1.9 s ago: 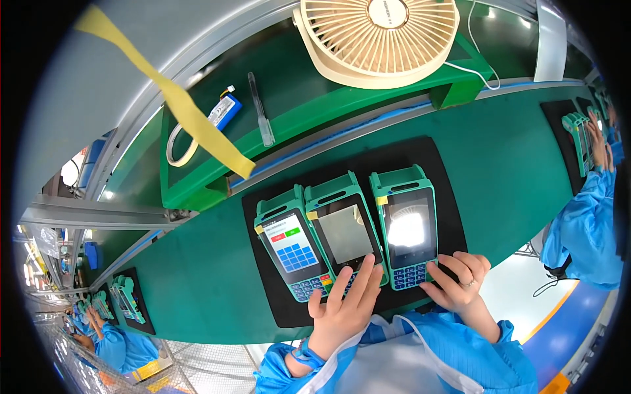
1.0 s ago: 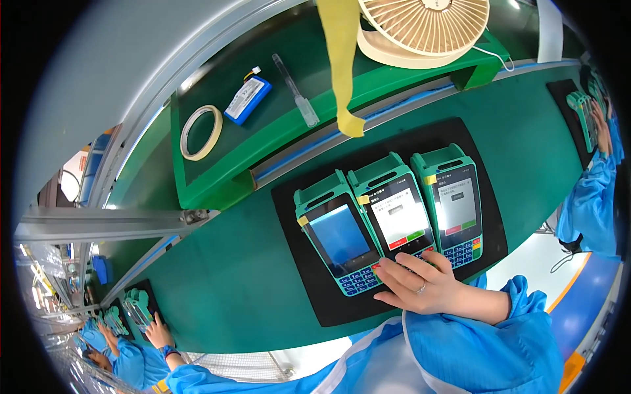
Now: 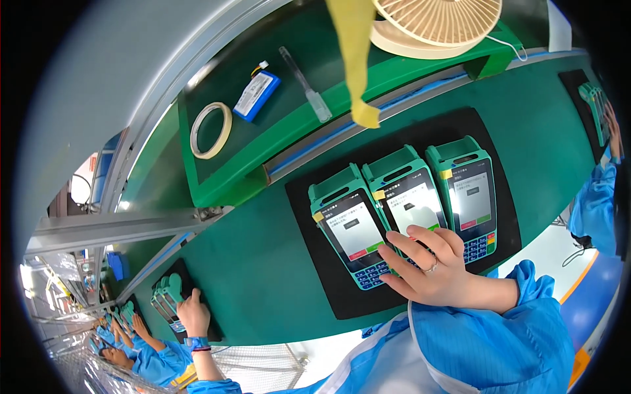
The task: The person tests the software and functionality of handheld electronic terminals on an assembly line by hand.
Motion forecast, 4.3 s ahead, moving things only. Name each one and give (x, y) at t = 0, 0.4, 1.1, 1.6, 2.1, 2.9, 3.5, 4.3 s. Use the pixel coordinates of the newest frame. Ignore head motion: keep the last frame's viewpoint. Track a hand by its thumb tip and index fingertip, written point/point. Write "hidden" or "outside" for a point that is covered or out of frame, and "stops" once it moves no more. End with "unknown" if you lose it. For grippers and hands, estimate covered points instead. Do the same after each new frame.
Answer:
black foam mat: (185, 303) (222, 291) (218, 296) (232, 291) (254, 283) (271, 265) stops
green handheld terminal: (161, 303) (184, 302) (179, 303) (188, 303) (204, 290) (250, 264) (233, 251) (232, 258)
green handheld terminal: (168, 300) (196, 297) (195, 301) (207, 298) (227, 286) (265, 260) stops
green handheld terminal: (176, 297) (213, 291) (213, 298) (228, 294) (253, 281) (219, 303) (237, 314) (227, 300)
left hand: (197, 305)/(198, 295) (253, 296)/(247, 271) (168, 301)/(170, 302) (170, 299)/(171, 295) (181, 282)/(185, 279) (247, 282)/(211, 265) (265, 283)/(258, 266) (289, 282)/(254, 256)
right hand: (389, 272)/(388, 252) (415, 265)/(418, 241) (474, 244)/(486, 223) (435, 265)/(445, 236) (433, 271)/(442, 233) (333, 285)/(332, 254) (335, 280)/(330, 242) (332, 278)/(333, 235)

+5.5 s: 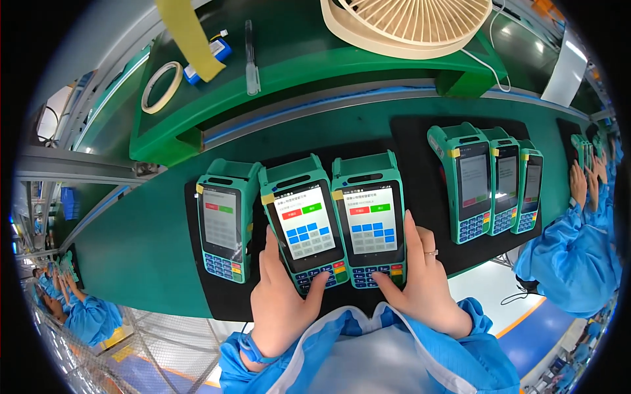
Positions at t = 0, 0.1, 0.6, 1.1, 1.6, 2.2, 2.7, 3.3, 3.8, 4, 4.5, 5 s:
green handheld terminal: (226, 221) (226, 221) (226, 221) (226, 221) (226, 221) (226, 221) (226, 221) (233, 215) (257, 235) stops
left hand: (320, 276)/(269, 228) (324, 275)/(270, 228) (320, 279)/(267, 229) (308, 284)/(272, 231) (324, 270)/(271, 229) (309, 289)/(274, 237) (329, 278)/(275, 232) (258, 255)/(199, 227) (263, 281)/(239, 250) (265, 281)/(239, 252) (258, 287)/(238, 252) (266, 286)/(238, 252)
right hand: (379, 275)/(410, 214) (377, 276)/(411, 214) (371, 274)/(411, 211) (395, 280)/(407, 216) (368, 271)/(400, 213) (381, 281)/(403, 219) (368, 280)/(406, 216) (368, 272)/(375, 245) (314, 296)/(300, 276) (307, 297)/(297, 275) (302, 296)/(290, 276) (305, 299)/(289, 279)

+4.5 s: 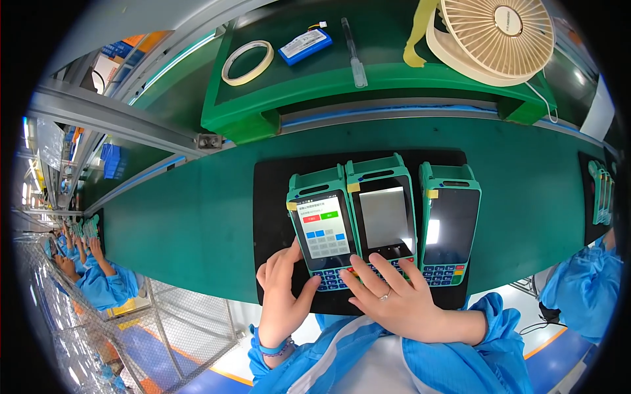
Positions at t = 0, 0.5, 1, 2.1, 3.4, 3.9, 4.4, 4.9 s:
left hand: (312, 282)/(300, 244) (321, 283)/(300, 243) (310, 288)/(300, 246) (329, 291)/(300, 248) (363, 289)/(368, 273) (356, 288)/(350, 271) (394, 279)/(388, 250) (341, 278)/(328, 260)
right hand: (360, 297)/(353, 275) (360, 300)/(351, 278) (361, 304)/(356, 288) (364, 307)/(354, 288) (450, 285)/(458, 273) (452, 276)/(460, 262) (448, 276)/(462, 254) (453, 279)/(467, 253)

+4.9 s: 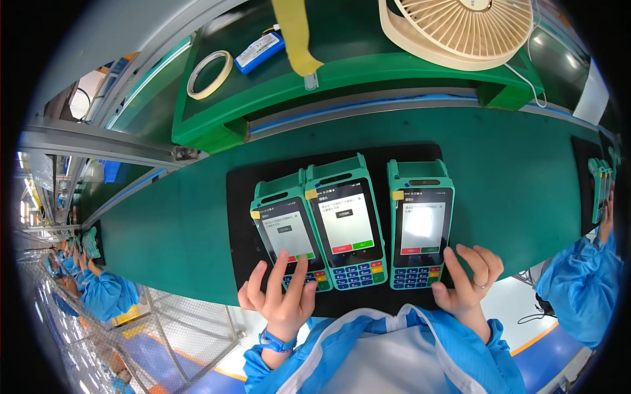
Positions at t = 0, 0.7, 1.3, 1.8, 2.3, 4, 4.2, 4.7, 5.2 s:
black foam mat: (337, 231) (332, 222) (345, 229) (335, 245) (328, 232) stops
green handheld terminal: (287, 231) (285, 232) (315, 230) (328, 233) (336, 225) stops
green handheld terminal: (345, 222) (339, 221) (375, 228) (386, 241) (393, 230) stops
green handheld terminal: (421, 224) (411, 224) (449, 239) (447, 256) (450, 243) stops
left hand: (312, 280)/(298, 263) (233, 243)/(231, 247) (264, 246)/(251, 230) (262, 246)/(267, 227) (249, 242)/(250, 230) (245, 251)/(248, 240) (249, 249)/(252, 237) (162, 235)/(162, 230) (121, 241)/(119, 231)
right hand: (427, 280)/(443, 253) (438, 272)/(451, 249) (371, 317)/(385, 297) (226, 311)/(230, 290) unknown

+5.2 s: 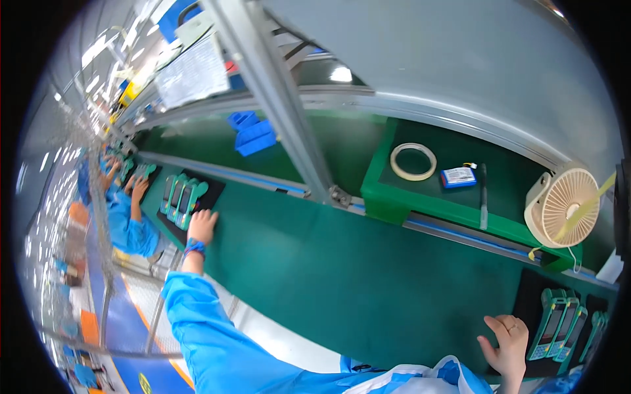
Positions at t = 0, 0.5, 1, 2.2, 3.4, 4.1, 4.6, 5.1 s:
black foam mat: (191, 205) (185, 201) (194, 208) (426, 307) stops
green handheld terminal: (170, 194) (165, 192) (175, 197) (280, 253) (393, 282) (401, 283) stops
green handheld terminal: (179, 199) (172, 197) (182, 202) (314, 263) (314, 263) (399, 309) (405, 308) (405, 308)
green handheld terminal: (191, 204) (183, 200) (195, 206) (392, 294) (476, 317) stops
left hand: (209, 225)/(215, 214) (192, 221)/(197, 211) (204, 223)/(209, 221) (249, 235)/(242, 229) (381, 331)/(400, 312) (417, 342)/(413, 299) (422, 343)/(417, 297) (414, 346)/(414, 298)
right hand: (481, 340)/(491, 321) (481, 338)/(490, 321) (497, 340)/(507, 324) (502, 365)/(511, 354) (470, 347)/(489, 319) (459, 351)/(494, 314) (456, 351)/(495, 314) (462, 354)/(493, 316)

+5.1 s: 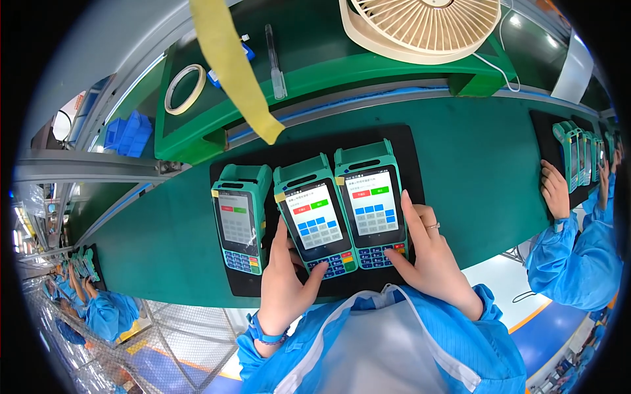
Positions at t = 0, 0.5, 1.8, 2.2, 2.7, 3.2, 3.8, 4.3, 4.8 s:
green handheld terminal: (241, 219) (241, 219) (241, 219) (241, 219) (241, 219) (241, 219) (242, 216) (270, 239) (271, 240)
left hand: (322, 268)/(282, 218) (341, 259)/(283, 214) (339, 271)/(284, 222) (318, 281)/(289, 232) (321, 280)/(289, 231) (339, 271)/(286, 228) (271, 255)/(212, 229) (270, 278)/(254, 254) (283, 281)/(257, 257)
right hand: (391, 254)/(404, 195) (379, 258)/(409, 192) (381, 261)/(409, 200) (380, 263)/(410, 200) (391, 265)/(406, 202) (384, 263)/(408, 201) (379, 261)/(409, 198) (335, 284)/(311, 276) (327, 290)/(316, 275)

